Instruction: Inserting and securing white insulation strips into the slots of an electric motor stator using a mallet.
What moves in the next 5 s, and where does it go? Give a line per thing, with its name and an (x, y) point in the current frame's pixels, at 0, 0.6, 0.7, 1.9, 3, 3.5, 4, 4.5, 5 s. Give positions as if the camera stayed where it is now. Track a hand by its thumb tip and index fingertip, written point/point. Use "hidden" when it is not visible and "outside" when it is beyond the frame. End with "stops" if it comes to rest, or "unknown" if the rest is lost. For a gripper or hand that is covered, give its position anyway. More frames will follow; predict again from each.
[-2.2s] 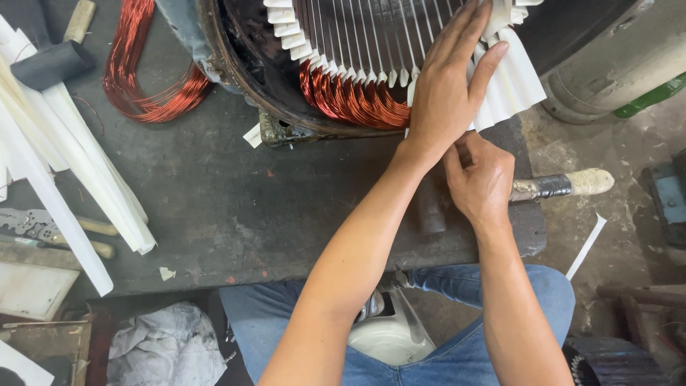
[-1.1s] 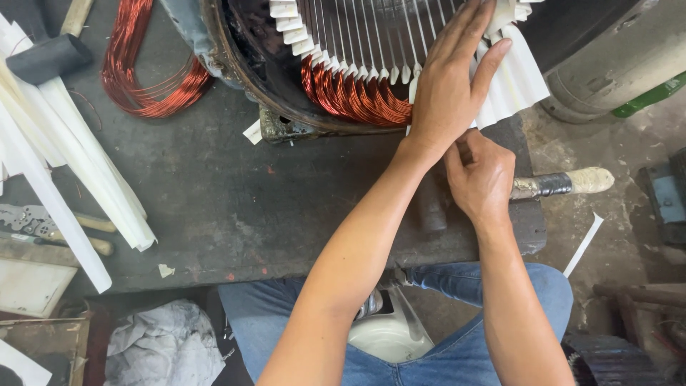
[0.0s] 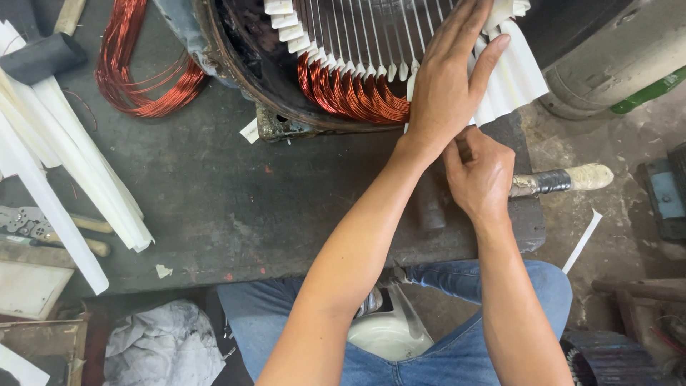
black mallet with taped handle: (516, 186) (516, 186) (516, 186) (516, 186) (516, 186) (516, 186) (516, 186) (516, 186) (517, 219)
right hand: (455, 140)/(460, 157) (455, 140)/(462, 159) (455, 140)/(463, 160) (455, 139)/(467, 162) (456, 140)/(465, 161) (455, 141)/(467, 159) (454, 141)/(459, 155) (455, 139)/(457, 154) (480, 222)/(491, 197)

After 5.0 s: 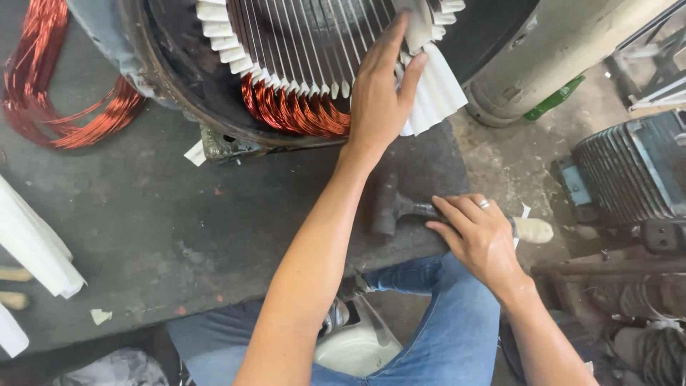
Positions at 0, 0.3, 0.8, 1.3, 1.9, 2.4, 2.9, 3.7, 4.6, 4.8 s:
black mallet with taped handle: (461, 216) (508, 202) (490, 195) (484, 192) (486, 189) (465, 173) (452, 174) stops
left hand: (425, 57)/(406, 15) (432, 56)/(402, 6) (437, 58)/(424, 12) (438, 66)/(426, 22) (443, 68)/(422, 13) (437, 60)/(429, 10) (449, 67)/(433, 10) (440, 63)/(428, 9) (447, 51)/(430, 5) (443, 31)/outside
right hand: (430, 221)/(437, 198) (478, 200)/(490, 182) (446, 184)/(454, 176) (453, 173)/(457, 182) (451, 173)/(457, 182) (422, 169)/(428, 174) (420, 163)/(434, 181) (422, 162)/(440, 184) (422, 166)/(433, 180) (422, 164)/(434, 181)

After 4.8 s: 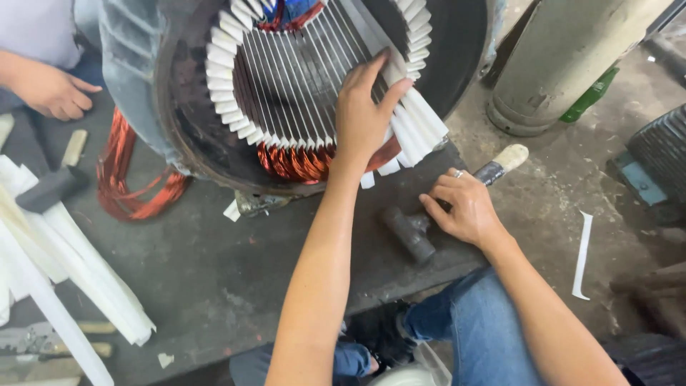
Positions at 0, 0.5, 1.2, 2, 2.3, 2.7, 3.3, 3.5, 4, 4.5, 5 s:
right hand: (421, 193)/(438, 206) (418, 193)/(434, 206) (415, 193)/(434, 206) (417, 199)/(422, 204) stops

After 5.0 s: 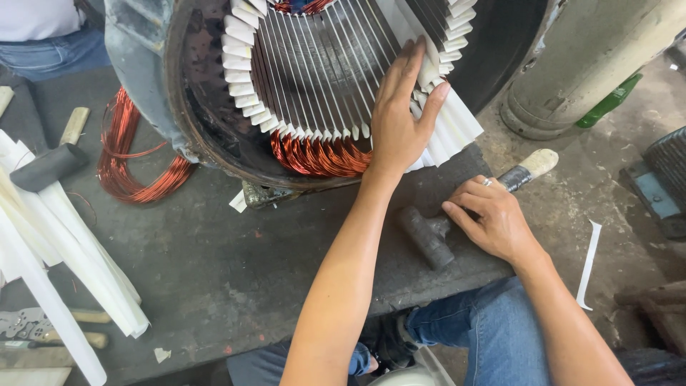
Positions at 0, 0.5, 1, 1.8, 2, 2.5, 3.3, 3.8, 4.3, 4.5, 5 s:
left hand: (444, 87)/(422, 42) (445, 87)/(423, 43) (445, 87)/(423, 43) (445, 87)/(422, 43) (445, 87)/(423, 43) (445, 88)/(423, 43) (445, 88)/(422, 43) (445, 88)/(422, 43) (445, 88)/(423, 44) (445, 87)/(422, 43) (447, 88)/(400, 38)

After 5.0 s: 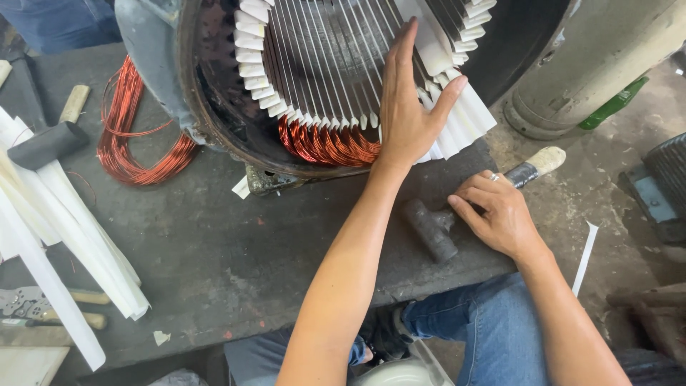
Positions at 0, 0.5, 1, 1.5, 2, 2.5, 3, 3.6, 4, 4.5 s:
left hand: (462, 79)/(416, 25) (461, 83)/(440, 46) (461, 86)/(441, 36) (457, 86)/(438, 38) stops
right hand: (451, 199)/(454, 206) (451, 199)/(454, 206) (448, 196)/(454, 206) (424, 345)/(416, 355) unknown

